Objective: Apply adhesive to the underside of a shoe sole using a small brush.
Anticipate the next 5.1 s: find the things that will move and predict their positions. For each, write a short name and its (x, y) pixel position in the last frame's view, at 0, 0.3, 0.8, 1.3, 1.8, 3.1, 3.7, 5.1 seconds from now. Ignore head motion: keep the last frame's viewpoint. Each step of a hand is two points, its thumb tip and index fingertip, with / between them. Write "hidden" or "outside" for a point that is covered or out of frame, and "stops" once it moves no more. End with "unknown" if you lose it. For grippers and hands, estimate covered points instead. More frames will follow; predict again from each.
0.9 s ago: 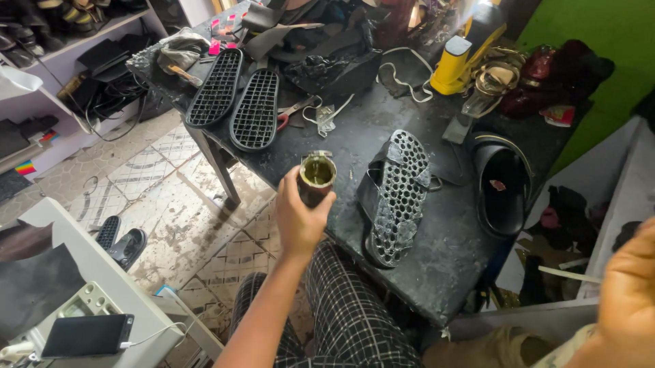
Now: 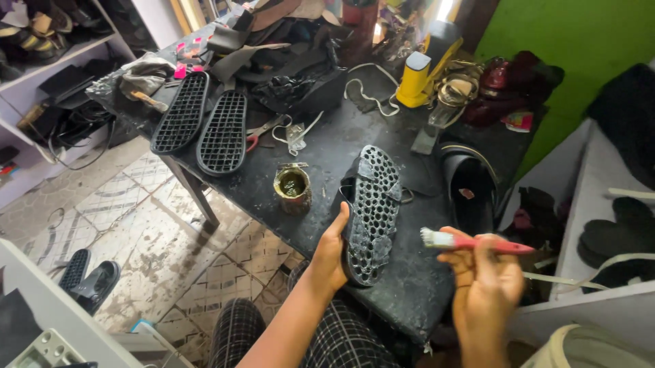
black sandal with honeycomb underside: (372, 215) (366, 217) (342, 220) (334, 230) (333, 226) (319, 221) (322, 219) (325, 222)
small pink-handled brush: (477, 242) (467, 242) (379, 297) (367, 305) (377, 264) (413, 286) (365, 326) (374, 304)
left hand: (343, 205)/(375, 208) (326, 209)/(368, 210) (296, 223)/(340, 218) (285, 231)/(335, 225) (283, 231)/(333, 227) (275, 233)/(316, 218) (276, 230)/(316, 211) (277, 229)/(315, 209)
right hand: (489, 237)/(478, 234) (448, 240)/(447, 230) (366, 287)/(371, 282) (353, 297)/(361, 289) (353, 271)/(357, 266) (376, 287)/(380, 277) (350, 312)/(356, 303) (355, 306)/(360, 297)

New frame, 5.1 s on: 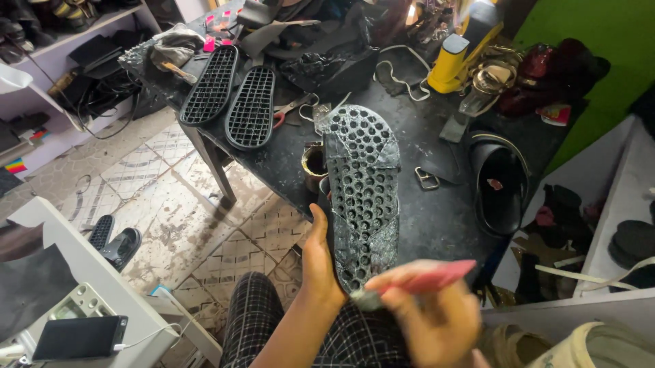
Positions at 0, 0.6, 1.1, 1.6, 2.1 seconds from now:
black sandal with honeycomb underside: (362, 199) (373, 205) (378, 213) (376, 216) (377, 229)
small pink-handled brush: (414, 281) (479, 205) (450, 207) (400, 246) (392, 249)
left hand: (312, 203)/(350, 186) (316, 205)/(356, 185) (320, 212)/(363, 196) (321, 215)/(362, 201) (320, 218)/(362, 205)
right hand: (394, 283)/(400, 274) (434, 208)/(434, 203) (420, 211)/(429, 208) (386, 240)/(393, 237) (382, 253)/(384, 247)

